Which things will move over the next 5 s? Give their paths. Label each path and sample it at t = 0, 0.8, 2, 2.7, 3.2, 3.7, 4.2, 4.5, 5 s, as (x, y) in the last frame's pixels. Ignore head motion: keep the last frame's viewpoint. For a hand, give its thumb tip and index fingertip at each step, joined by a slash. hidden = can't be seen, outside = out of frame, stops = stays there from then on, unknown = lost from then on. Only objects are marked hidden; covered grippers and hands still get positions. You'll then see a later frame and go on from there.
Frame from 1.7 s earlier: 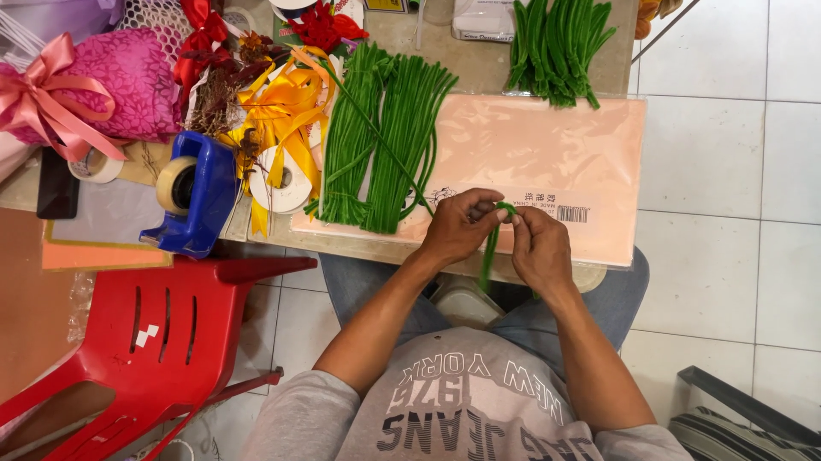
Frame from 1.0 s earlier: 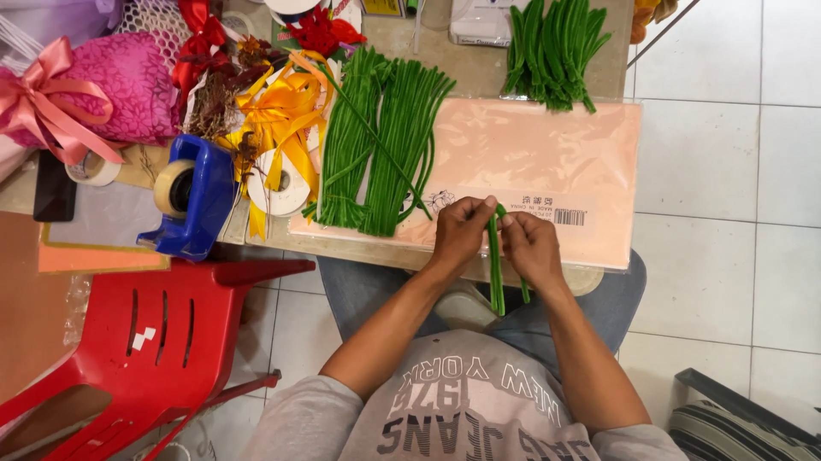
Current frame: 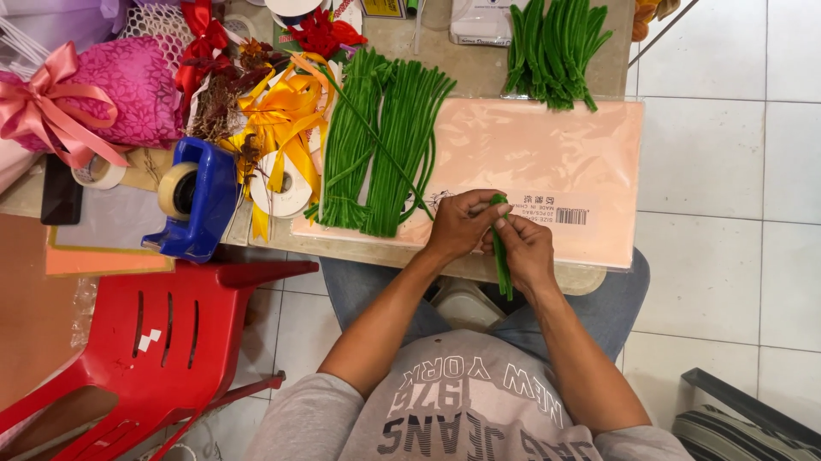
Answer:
green pipe cleaner leaf: (500, 246) (493, 232) (489, 220) (493, 202) (497, 211) (500, 212) (503, 209) stops
left hand: (503, 208)/(506, 200) (493, 205)/(493, 189) (462, 153)/(480, 155) (515, 222)/(509, 223) (512, 220)/(508, 244) (504, 230)/(503, 217) (503, 223)/(503, 209) (506, 220)/(505, 210) (506, 224)/(506, 215)
right hand: (492, 217)/(484, 223) (491, 224)/(481, 230) (493, 242)/(479, 259) (511, 222)/(511, 236) (499, 230)/(489, 231) (501, 230)/(489, 228) (504, 226)/(493, 227) (501, 226)/(491, 227) (501, 230)/(493, 233)

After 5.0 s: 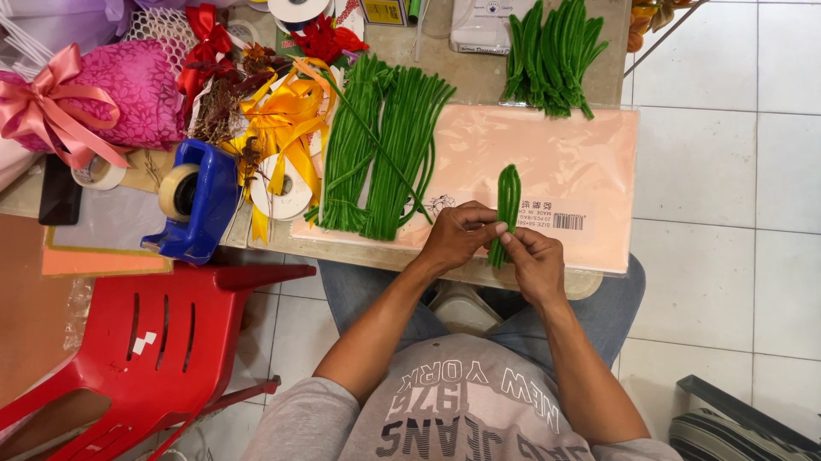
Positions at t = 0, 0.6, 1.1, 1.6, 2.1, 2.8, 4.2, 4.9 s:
green pipe cleaner leaf: (505, 215) (505, 218) (509, 230) (507, 234) (504, 235) (506, 248) (507, 244) (492, 230)
left hand: (505, 227)/(505, 218) (506, 228)/(504, 225) (510, 239)/(511, 227) (510, 237)/(507, 219) (512, 241)/(510, 228) (520, 252)/(520, 244) (501, 255)/(500, 263) (501, 223)/(504, 233)
right hand: (501, 233)/(492, 236) (500, 237)/(490, 251) (513, 218)/(508, 222) (516, 219)/(510, 220) (514, 221)/(506, 219) (520, 212)/(517, 213) (516, 220)/(523, 236) (530, 203)/(511, 208)

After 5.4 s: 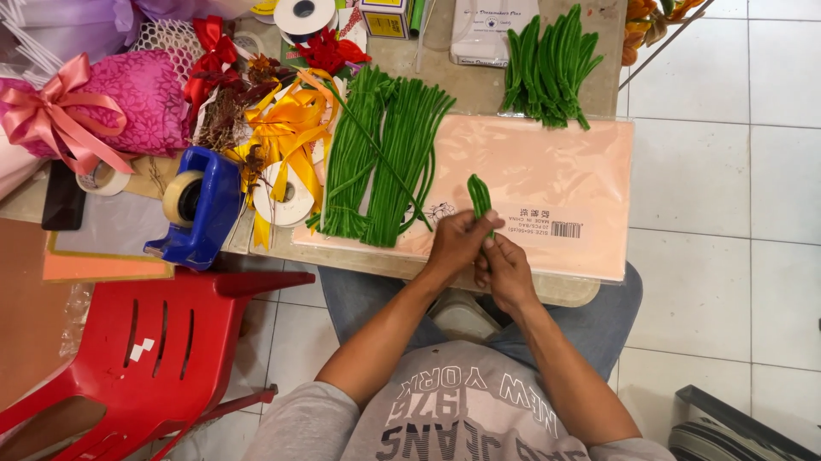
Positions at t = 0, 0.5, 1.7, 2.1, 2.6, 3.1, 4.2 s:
green pipe cleaner leaf: (485, 218) (481, 230) (484, 218) (474, 233) (481, 222) (496, 222) (480, 229)
left hand: (495, 212)/(496, 222) (474, 178)/(493, 200) (493, 222)/(508, 238) (472, 188)/(494, 213) (499, 213)/(508, 232) (509, 245)/(522, 250) (474, 184)/(494, 192)
right hand: (487, 240)/(478, 251) (488, 247)/(473, 265) (478, 254)/(475, 258) (474, 256)/(465, 280) (484, 246)/(478, 272) (513, 250)/(522, 274) (487, 251)/(474, 270)

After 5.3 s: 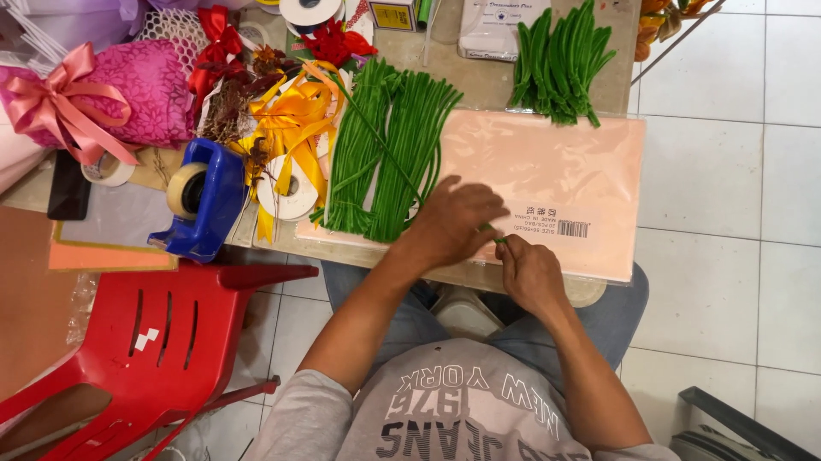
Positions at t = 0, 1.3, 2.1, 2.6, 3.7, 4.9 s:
green pipe cleaner leaf: (488, 230) (506, 215) (499, 245) (506, 248) (498, 250) hidden
left hand: (498, 235)/(510, 215) (519, 226)/(518, 248) (495, 245)/(497, 247) (500, 254)/(505, 253) (503, 250)/(508, 249) (491, 250)/(492, 253)
right hand: (499, 248)/(504, 256) (514, 239)/(498, 254) (507, 253)/(511, 258) (519, 250)/(513, 254) (531, 239)/(532, 221) (500, 247)/(503, 251)

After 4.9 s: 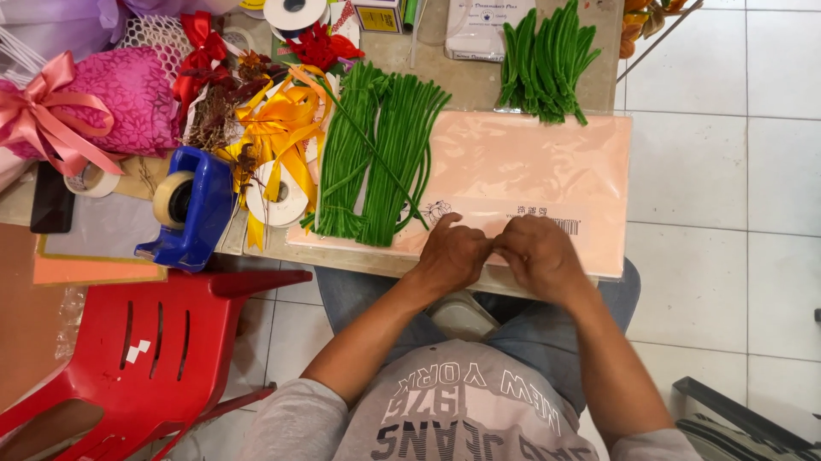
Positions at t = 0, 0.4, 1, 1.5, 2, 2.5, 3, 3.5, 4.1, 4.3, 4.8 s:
green pipe cleaner leaf: hidden (480, 229) (490, 239) (490, 254) (497, 211) (502, 212) (512, 227) (516, 234) (476, 222) stops
left hand: (486, 249)/(486, 252) (476, 234)/(479, 234) (481, 242)/(479, 248) (481, 257)/(477, 264) (496, 227)/(505, 221) (505, 233)/(514, 246) (500, 241)/(507, 257) (499, 265)/(494, 274) (484, 213)/(502, 236) (457, 185)/(472, 213) (458, 175)/(474, 202)
right hand: (494, 246)/(498, 250) (487, 238)/(484, 240) (495, 234)/(493, 239) (491, 260)/(500, 258) (517, 237)/(506, 239) (502, 248)/(491, 256) (536, 211)/(517, 227) (530, 208)/(522, 223) (480, 245)/(471, 268) (481, 248)/(469, 272) (488, 248)/(471, 268)

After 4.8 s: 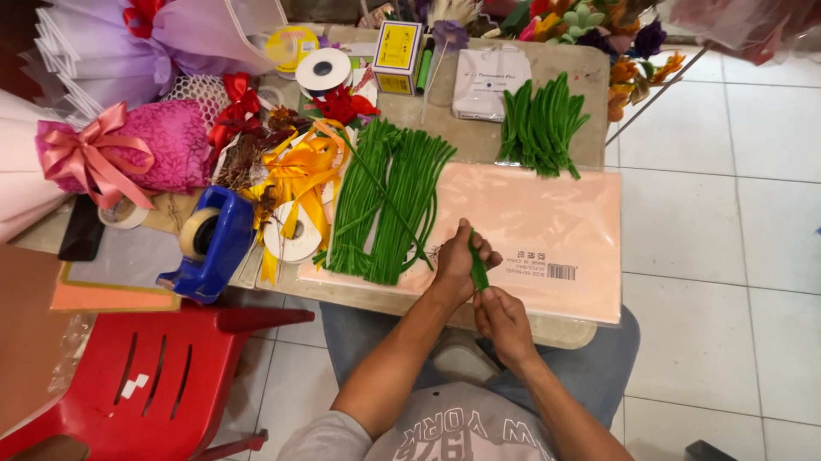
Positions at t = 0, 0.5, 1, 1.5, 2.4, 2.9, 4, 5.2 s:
green pipe cleaner leaf: (477, 269) (484, 273) (501, 260) (503, 265) (504, 266) (500, 268) (487, 270) (496, 257)
left hand: (462, 219)/(477, 245) (484, 226)/(492, 251) (488, 214)/(513, 235) (505, 263)/(507, 291) (498, 262)/(515, 264) (493, 241)/(518, 243) (479, 228)/(497, 226) (513, 278)/(511, 301)
right hand: (490, 288)/(473, 307) (488, 303)/(472, 317) (503, 292)/(486, 309) (510, 283)/(494, 305) (509, 289)/(489, 305) (505, 293)/(491, 315) (498, 299)/(481, 317) (495, 298)/(490, 310)

